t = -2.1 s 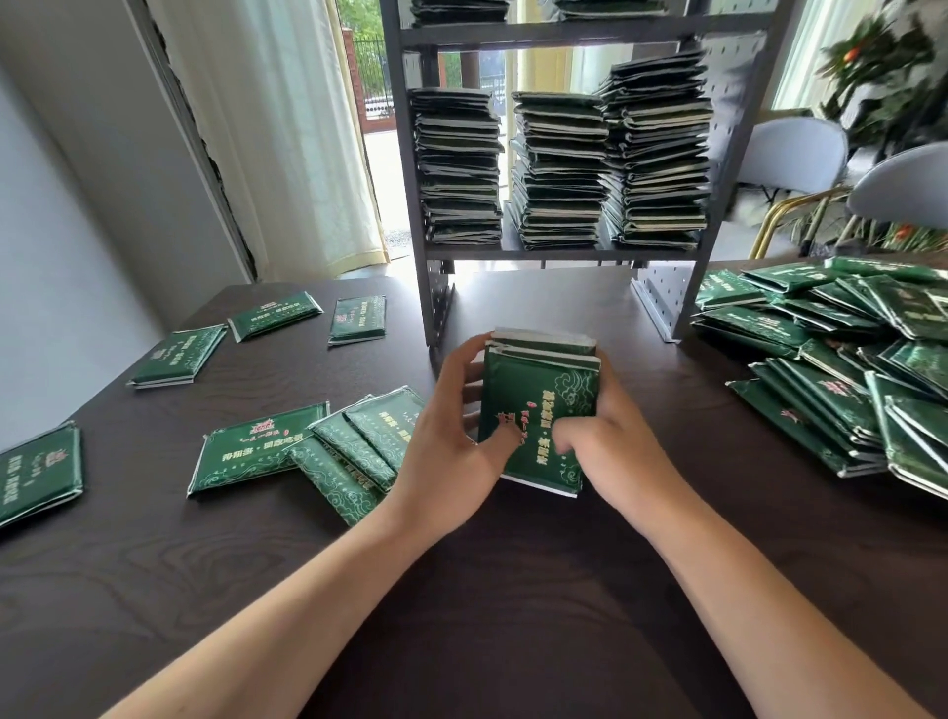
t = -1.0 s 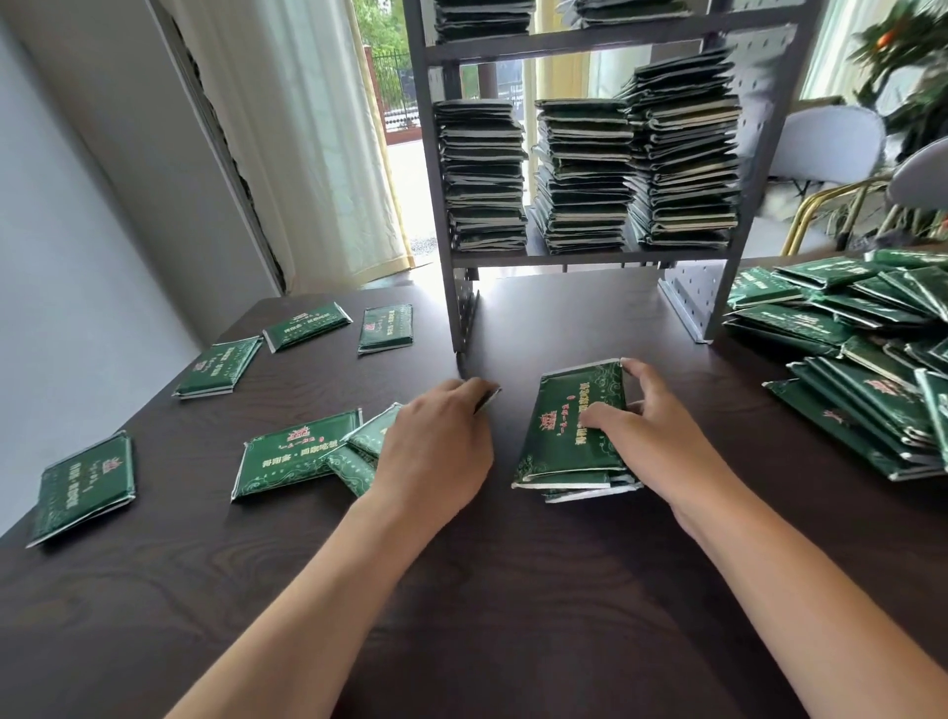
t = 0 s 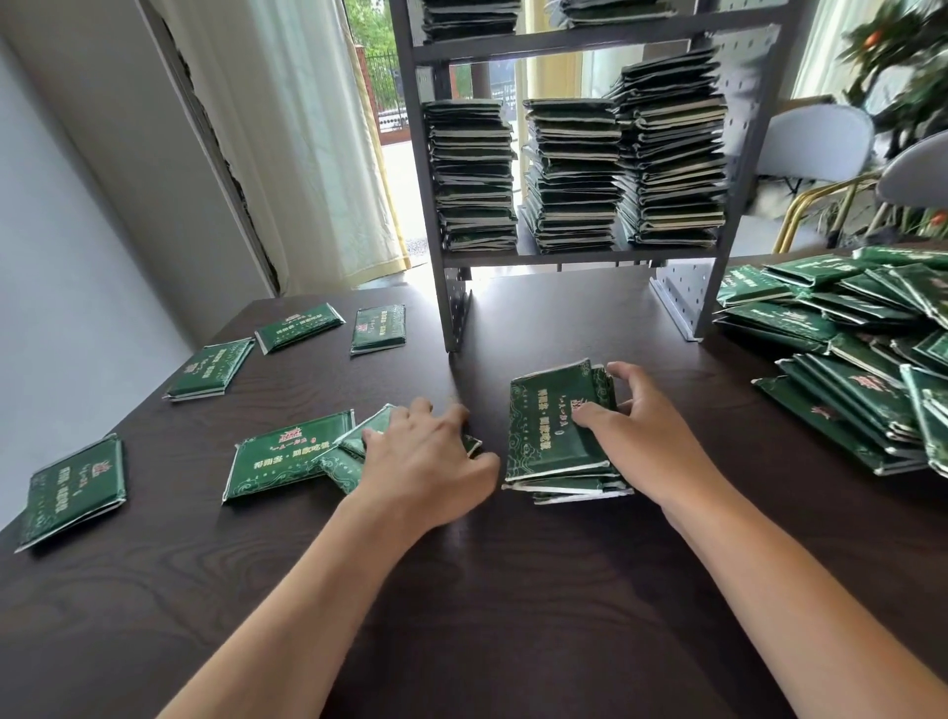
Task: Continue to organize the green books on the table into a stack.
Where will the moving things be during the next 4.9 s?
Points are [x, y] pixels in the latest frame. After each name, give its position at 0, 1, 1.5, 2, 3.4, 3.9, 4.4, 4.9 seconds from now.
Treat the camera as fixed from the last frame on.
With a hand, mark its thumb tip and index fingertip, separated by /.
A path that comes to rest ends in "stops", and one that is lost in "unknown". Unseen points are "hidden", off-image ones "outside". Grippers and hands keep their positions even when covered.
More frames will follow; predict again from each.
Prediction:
green book: [388, 436] [534, 412] [562, 420] [556, 425] [580, 449] hidden hidden hidden
green book: [342, 468] [342, 468] [342, 468] [342, 468] [535, 416] [542, 426] [533, 437] [533, 437]
green book: [287, 455] [287, 455] [287, 455] [287, 455] [287, 455] [287, 455] [287, 455] [319, 437]
left hand: [487, 450]/[470, 416] [534, 417]/[562, 385] [548, 422]/[551, 379] [530, 423]/[537, 397] [537, 444]/[581, 402] [553, 433]/[515, 363] [477, 390]/[463, 360] [431, 429]/[431, 398]
right hand: [571, 401]/[600, 358] [576, 398]/[601, 357] [581, 396]/[595, 361] [577, 405]/[591, 372] [580, 403]/[595, 363] [586, 395]/[586, 369] [555, 406]/[558, 374] [550, 408]/[554, 375]

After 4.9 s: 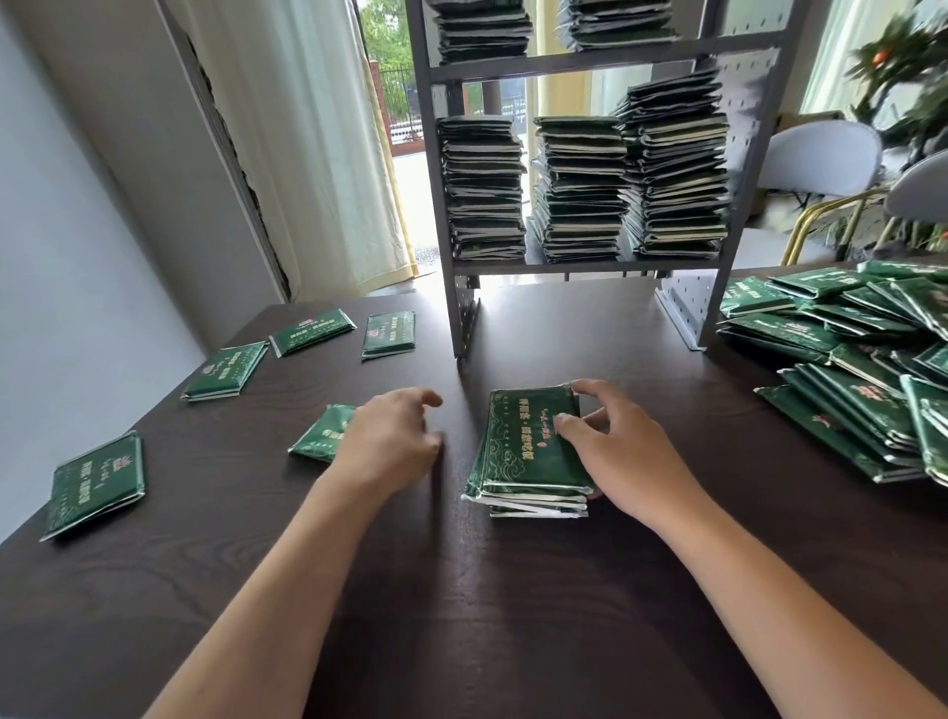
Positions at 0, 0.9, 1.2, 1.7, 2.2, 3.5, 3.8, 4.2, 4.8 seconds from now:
green book: [332, 434] [461, 435] [457, 436] [445, 382] [468, 370] [504, 430] stops
green book: [390, 334] [390, 334] [390, 334] [390, 334] [390, 334] [390, 334] [406, 328] [418, 391] [421, 437]
left hand: [439, 431]/[439, 401] [475, 419]/[460, 390] [475, 448]/[449, 372] [437, 373]/[432, 346] [448, 367]/[447, 337] [426, 364]/[413, 336] [432, 364]/[416, 349] [431, 438]/[421, 418] [424, 451]/[409, 409]
right hand: [554, 412]/[558, 380] [561, 408]/[563, 374] [562, 410]/[560, 378] [560, 408]/[561, 372] [562, 409]/[548, 384] [533, 408]/[543, 419] stops

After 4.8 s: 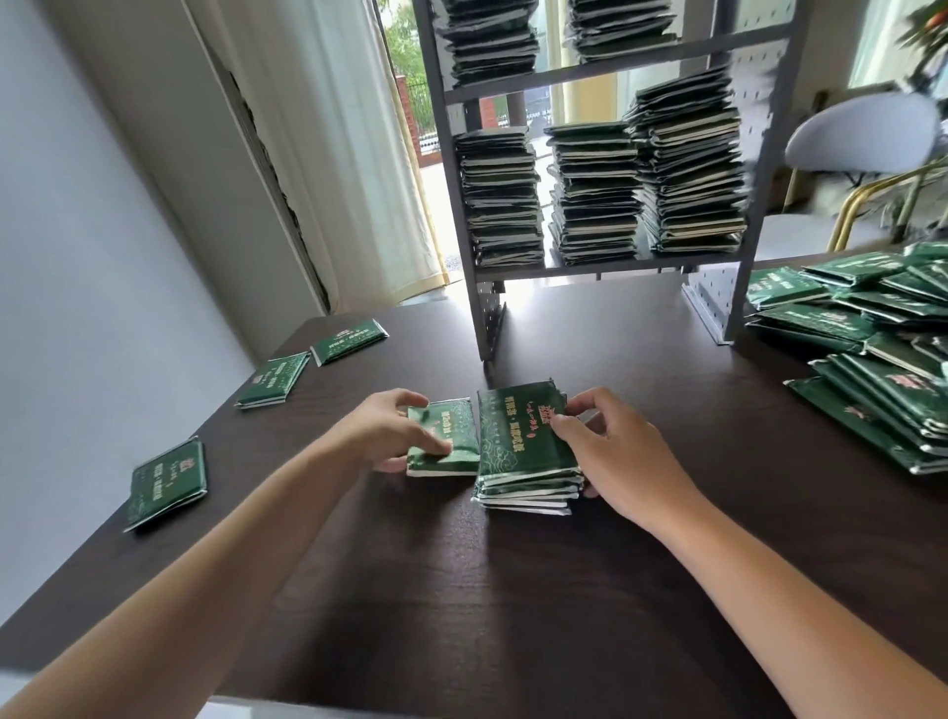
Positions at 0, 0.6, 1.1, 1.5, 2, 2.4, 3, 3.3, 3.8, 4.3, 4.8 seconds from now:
green book: [443, 436] [510, 421] [514, 442] [439, 460] [409, 470] [409, 470] [409, 470] [409, 470] hidden hidden hidden
green book: [166, 482] [166, 482] [166, 482] [166, 482] [141, 473] [269, 457] [313, 472] [338, 431] [396, 458] stops
left hand: [450, 451]/[436, 411] [494, 427]/[496, 380] [521, 447]/[483, 383] [449, 457]/[426, 403] [238, 469]/[216, 436] [294, 490]/[304, 469] [328, 470]/[324, 436] [340, 425]/[339, 386] [403, 440]/[374, 391] [369, 392]/[366, 373] [307, 404]/[277, 386]
right hand: [548, 409]/[554, 414] [552, 409]/[557, 416] [530, 421]/[540, 438] [450, 444]/[472, 450] [432, 450]/[446, 456] [431, 449]/[444, 458] [436, 447]/[443, 463] [439, 439]/[440, 467] [436, 435]/[435, 397] [430, 435]/[420, 394] [427, 447]/[420, 409]

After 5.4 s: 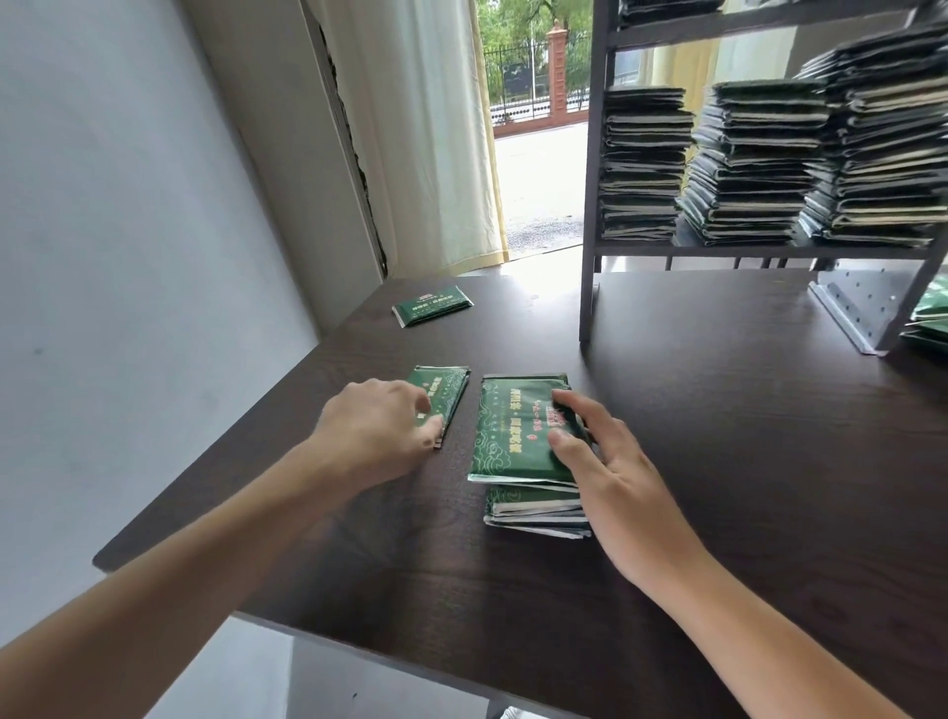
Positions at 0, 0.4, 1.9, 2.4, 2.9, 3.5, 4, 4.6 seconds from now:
green book: [436, 400] [421, 404] [530, 423] [530, 423] [530, 423] [530, 423] [530, 423] hidden
green book: [431, 305] [431, 305] [431, 305] [433, 303] [444, 349] [409, 412] [437, 338] [525, 427]
left hand: [445, 413]/[429, 403] [436, 410]/[421, 374] [466, 340]/[454, 315] [451, 330]/[424, 307] [461, 394]/[447, 373] [417, 415]/[399, 382] [439, 341]/[445, 312] [562, 435]/[484, 351]
right hand: [554, 426]/[545, 387] [553, 426]/[547, 386] [565, 416]/[553, 374] [561, 423]/[550, 377] [561, 421]/[551, 378] [561, 418]/[550, 375] [564, 422]/[556, 376] [570, 411]/[562, 366]

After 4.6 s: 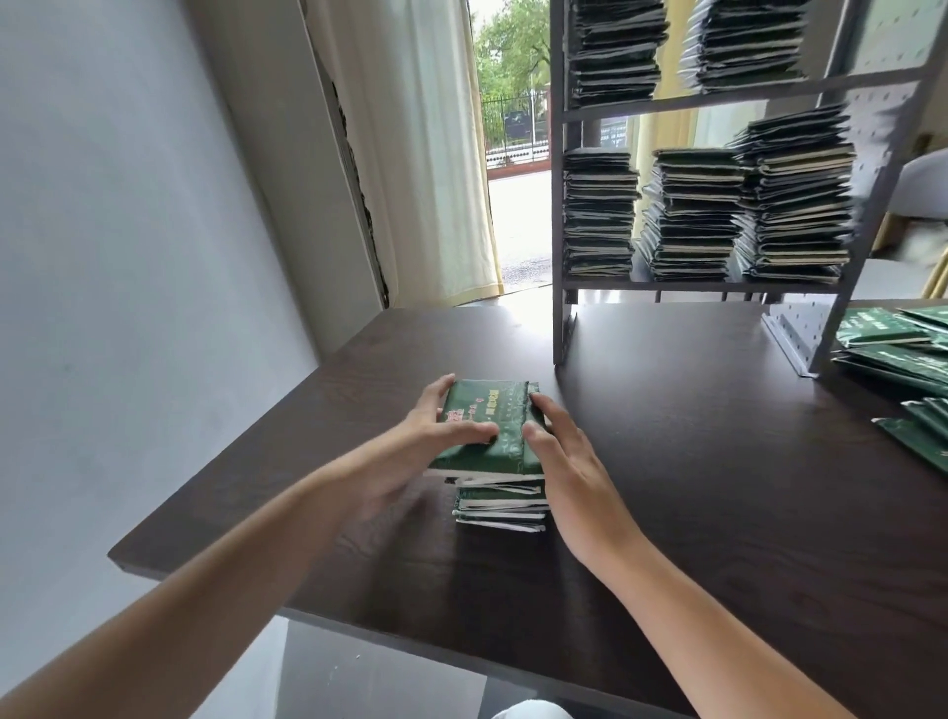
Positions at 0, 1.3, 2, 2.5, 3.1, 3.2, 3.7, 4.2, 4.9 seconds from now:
green book: [486, 427] [888, 441] [888, 441] [888, 441] hidden hidden hidden hidden hidden
green book: hidden outside outside [847, 394] [843, 408] [843, 408] [843, 408] hidden hidden
green book: hidden hidden hidden outside outside outside outside [863, 380] [857, 398]
left hand: [517, 435]/[462, 370] [815, 439]/[780, 361] [802, 431]/[784, 365] [789, 390]/[812, 373] [796, 417]/[808, 370] [773, 423]/[808, 379] [806, 428]/[818, 384] [773, 387]/[818, 389] [826, 407]/[822, 375]
right hand: [528, 418]/[525, 381] outside outside [866, 435]/[825, 401] outside outside outside [890, 401]/[838, 375] outside

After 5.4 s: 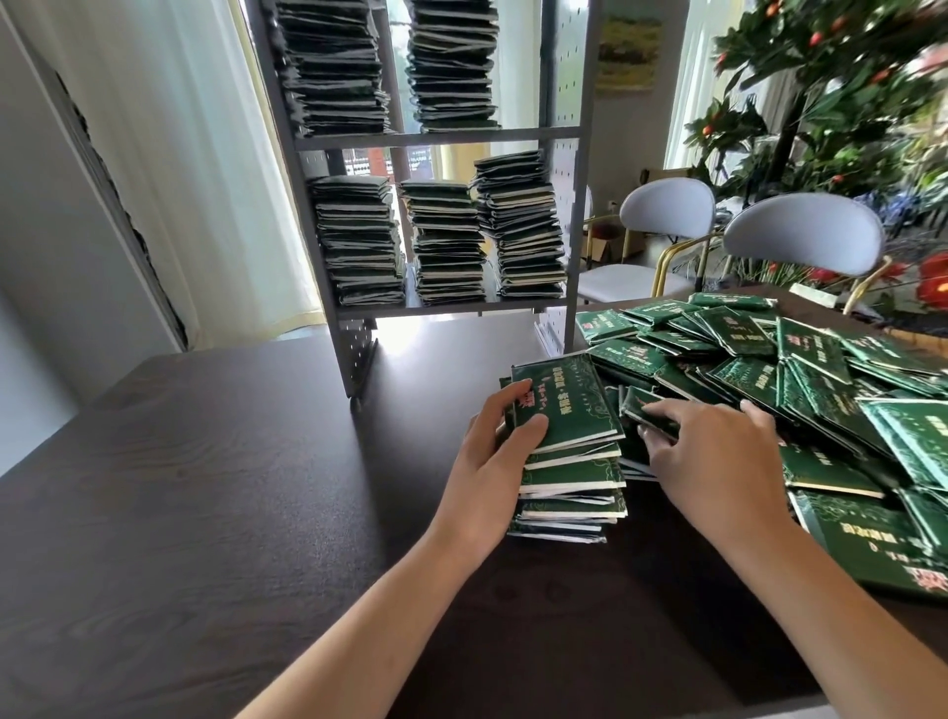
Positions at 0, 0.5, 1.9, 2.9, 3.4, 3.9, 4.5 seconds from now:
green book: [650, 411] [652, 391] [556, 405] [553, 408] [553, 408] [553, 408] hidden
green book: hidden hidden hidden [631, 418] [628, 389] [613, 347] [550, 389]
left hand: [551, 422]/[544, 385] [555, 424]/[547, 387] [521, 426]/[544, 380] [519, 420]/[504, 359] [521, 417]/[505, 358] [526, 421]/[512, 363] [517, 404]/[522, 360]
right hand: [645, 422]/[643, 400] [657, 411]/[644, 397] [582, 402]/[559, 379] [640, 465]/[622, 403] [651, 369]/[646, 335] [628, 359]/[607, 320] [580, 356]/[579, 314]

